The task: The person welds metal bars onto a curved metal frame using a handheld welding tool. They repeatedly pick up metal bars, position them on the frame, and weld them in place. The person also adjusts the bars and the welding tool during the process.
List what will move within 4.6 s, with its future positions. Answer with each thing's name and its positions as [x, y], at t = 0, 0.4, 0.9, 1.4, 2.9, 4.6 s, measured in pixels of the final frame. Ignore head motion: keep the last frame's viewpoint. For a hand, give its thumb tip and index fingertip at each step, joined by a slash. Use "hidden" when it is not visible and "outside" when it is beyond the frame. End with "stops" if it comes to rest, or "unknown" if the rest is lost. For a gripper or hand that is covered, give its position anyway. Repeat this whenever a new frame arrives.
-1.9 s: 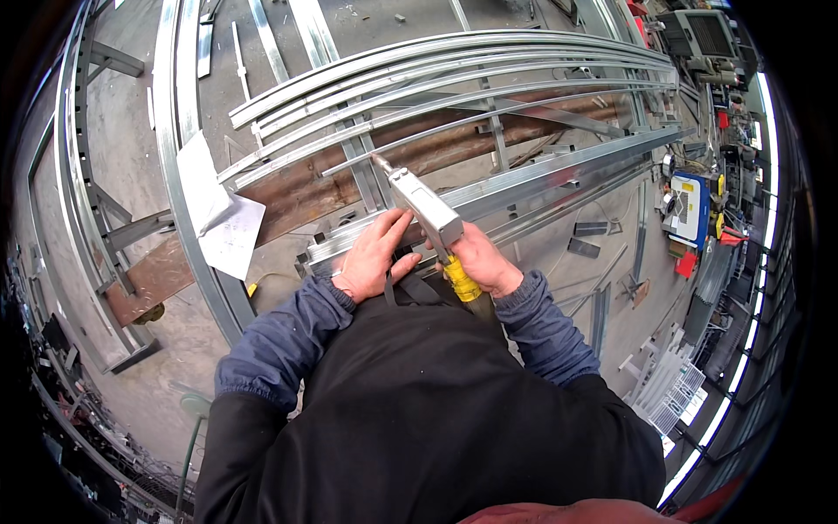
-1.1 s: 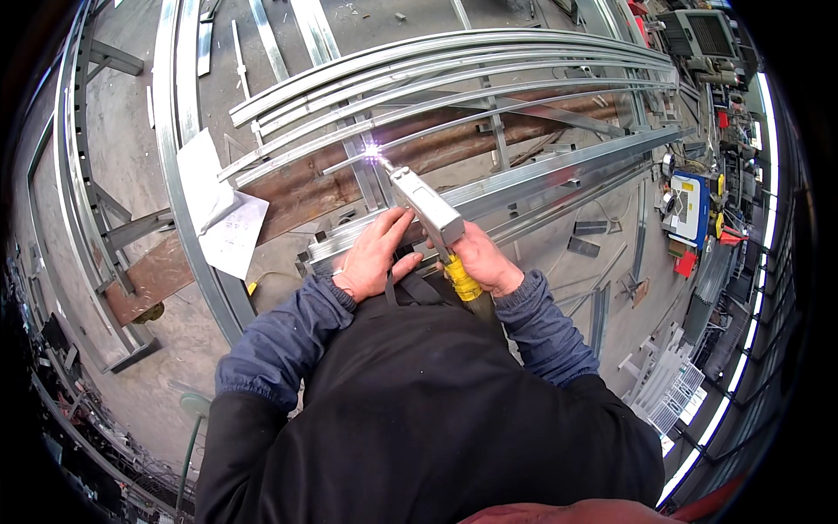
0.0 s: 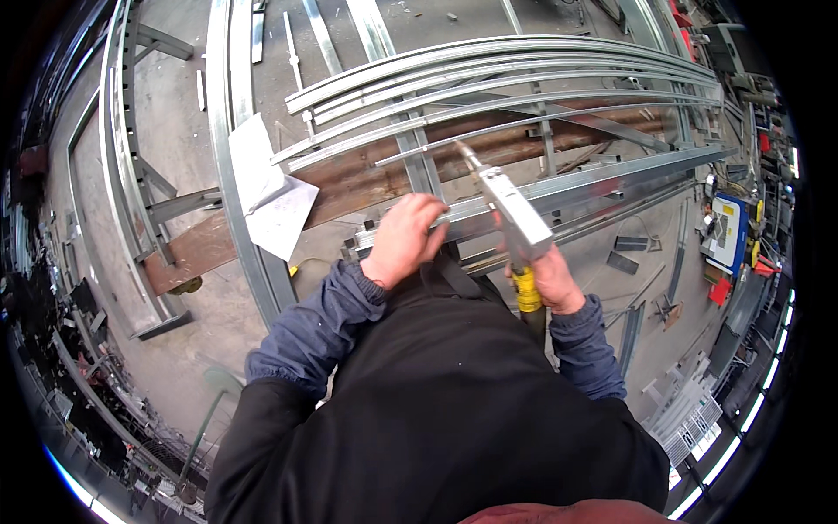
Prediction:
handheld welding gun with yellow grip: [517, 217] [600, 202] [660, 221] [648, 236] [584, 186] [521, 187]
thin metal rod: [524, 122] [524, 122] [500, 108] [555, 98] hidden hidden
left hand: [444, 227]/[445, 208] [374, 175]/[366, 159] [361, 124]/[354, 126] [352, 143]/[340, 113] [568, 204]/[565, 191] [546, 202]/[549, 174]
right hand: [523, 244]/[505, 227] [599, 227]/[577, 210] [656, 239]/[639, 219] [642, 254]/[628, 233] [517, 307]/[509, 304] [429, 337]/[428, 339]

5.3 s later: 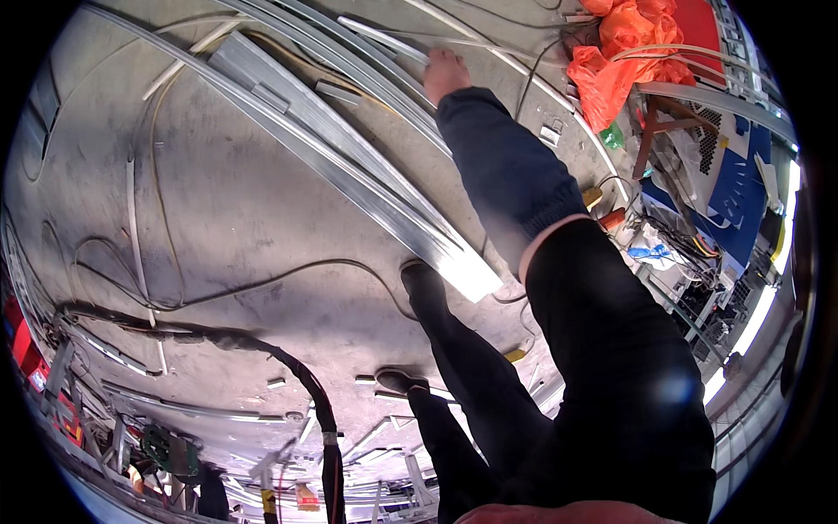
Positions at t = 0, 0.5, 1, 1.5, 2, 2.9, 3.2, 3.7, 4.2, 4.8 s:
handheld welding gun with yellow grip: [264, 482] [261, 477] [273, 481] [256, 476] [275, 478] outside outside outside stops
short metal bar: [386, 41] [423, 116] [410, 118] [405, 124] [391, 117] [769, 395] hidden hidden hidden [73, 461]
right hand: [429, 68]/[432, 58] [442, 158]/[452, 143] [440, 159]/[446, 144] [433, 158]/[437, 141] [427, 158]/[432, 142] [719, 410]/[708, 397] unknown

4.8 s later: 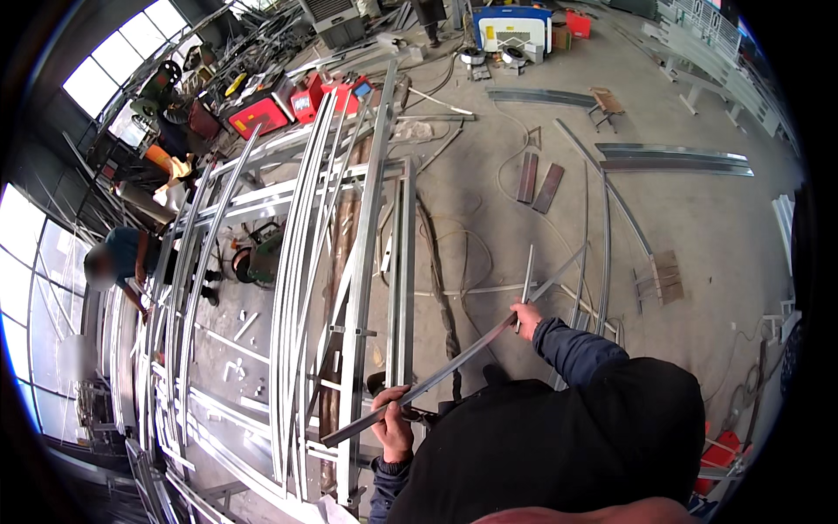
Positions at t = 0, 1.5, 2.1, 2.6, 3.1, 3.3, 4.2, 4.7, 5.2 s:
short metal bar: [526, 286] [319, 310] [323, 259] [342, 233] [313, 298] [324, 306] [327, 292] [300, 332] [344, 461]
long metal bar: [487, 338] [354, 303] [341, 287] [362, 278] [365, 314] [372, 313] [384, 303] [376, 315] [381, 312]
left hand: [389, 404]/[397, 394] [352, 495]/[348, 498] [322, 450]/[317, 454] [336, 385]/[328, 385] [346, 356]/[339, 354] [347, 353]/[345, 354] [365, 366]/[349, 353] [365, 364]/[351, 354] [371, 359]/[360, 352]
right hand: [510, 306]/[514, 301] [336, 348]/[334, 344] [333, 292]/[332, 287] [360, 266]/[360, 261] [340, 293]/[335, 286] [348, 296]/[347, 291] [356, 281]/[356, 276] [326, 325]/[326, 317] [340, 429]/[341, 428]

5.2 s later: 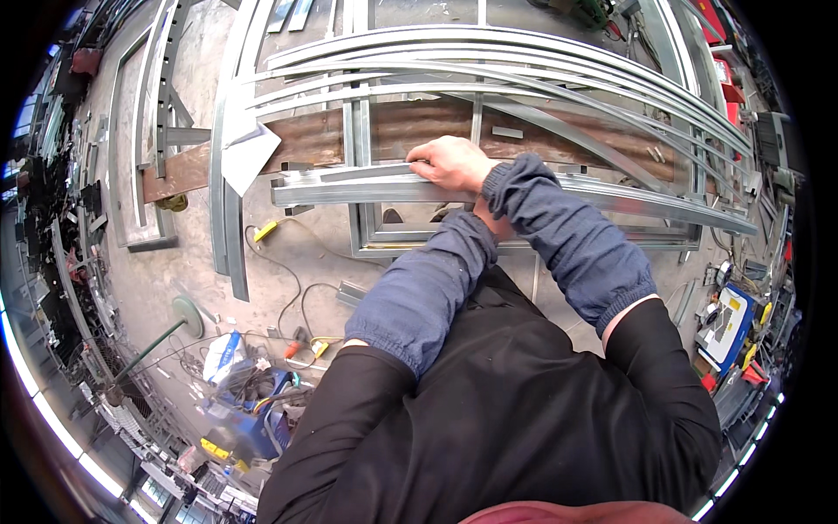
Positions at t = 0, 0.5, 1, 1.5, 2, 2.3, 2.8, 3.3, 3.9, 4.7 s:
long metal bar: [557, 182] [552, 183] [561, 180] [555, 179] [508, 180] [506, 180] [499, 180] [500, 181] [505, 181] [509, 184]
left hand: [530, 210]/[535, 188] [545, 211]/[547, 180] [530, 208]/[536, 188] [522, 206]/[540, 180] [417, 209]/[424, 167] [419, 210]/[430, 171] [416, 212]/[436, 171] [415, 211]/[434, 172] [420, 208]/[429, 170] [423, 200]/[429, 175]
right hand: [415, 167]/[412, 160] [403, 173]/[389, 167] [423, 153]/[414, 145] [573, 180]/[578, 163] [513, 205]/[520, 173] [511, 213]/[517, 177] [514, 216]/[507, 177] [512, 215]/[500, 172] stops

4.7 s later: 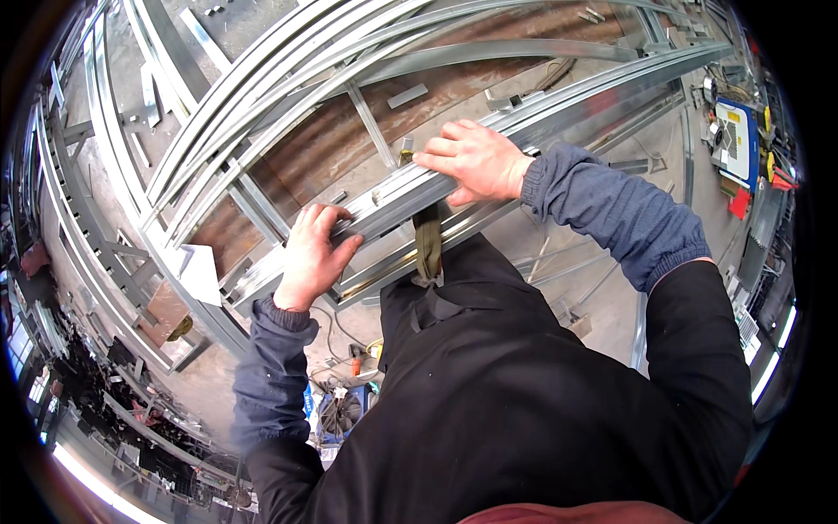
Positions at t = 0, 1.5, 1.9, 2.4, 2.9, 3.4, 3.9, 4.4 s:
short metal bar: [284, 255] [291, 232] [307, 231] [315, 227] [286, 251] [287, 255] [294, 252] [294, 253]
long metal bar: [439, 161] [453, 152] [454, 152] [456, 152] [457, 151] [449, 150] [452, 149] [455, 146]
left hand: [358, 239]/[349, 208] [235, 267]/[222, 258] [261, 284]/[266, 257] [299, 253]/[305, 223] [380, 234]/[355, 195] [381, 234]/[355, 196] [375, 235]/[355, 195] [374, 237]/[354, 197]
right hand: [459, 195]/[419, 156] [454, 194]/[418, 154] [455, 193]/[418, 154] [458, 190]/[416, 155] [455, 196]/[420, 156] [460, 190]/[422, 154] [435, 170]/[429, 154] [432, 156]/[430, 147]

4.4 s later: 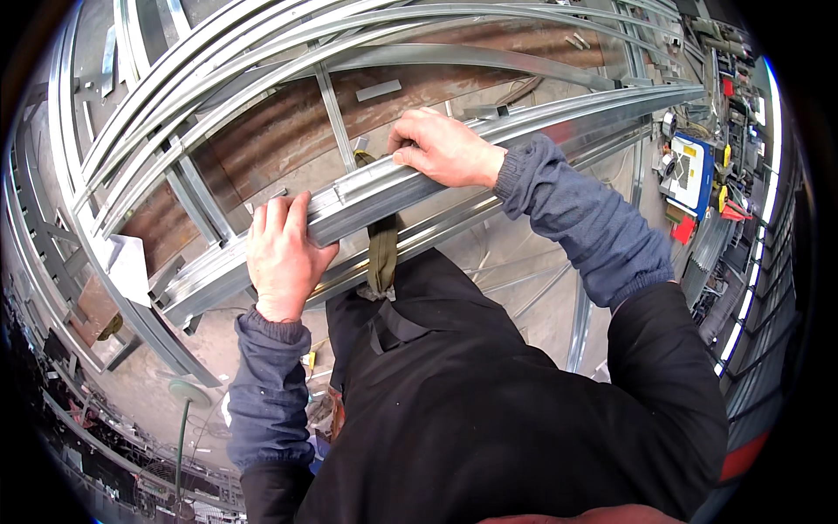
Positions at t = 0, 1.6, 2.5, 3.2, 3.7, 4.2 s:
long metal bar: [426, 151] [404, 165] [589, 100] [671, 211] hidden hidden
left hand: [323, 243]/[306, 195] [325, 241]/[307, 194] [400, 207]/[374, 149] [455, 479]/[457, 440] [298, 519]/[406, 442] unknown
right hand: [399, 159]/[397, 149] [409, 170]/[404, 147] [285, 349]/[287, 323] [683, 131]/[665, 114] unknown

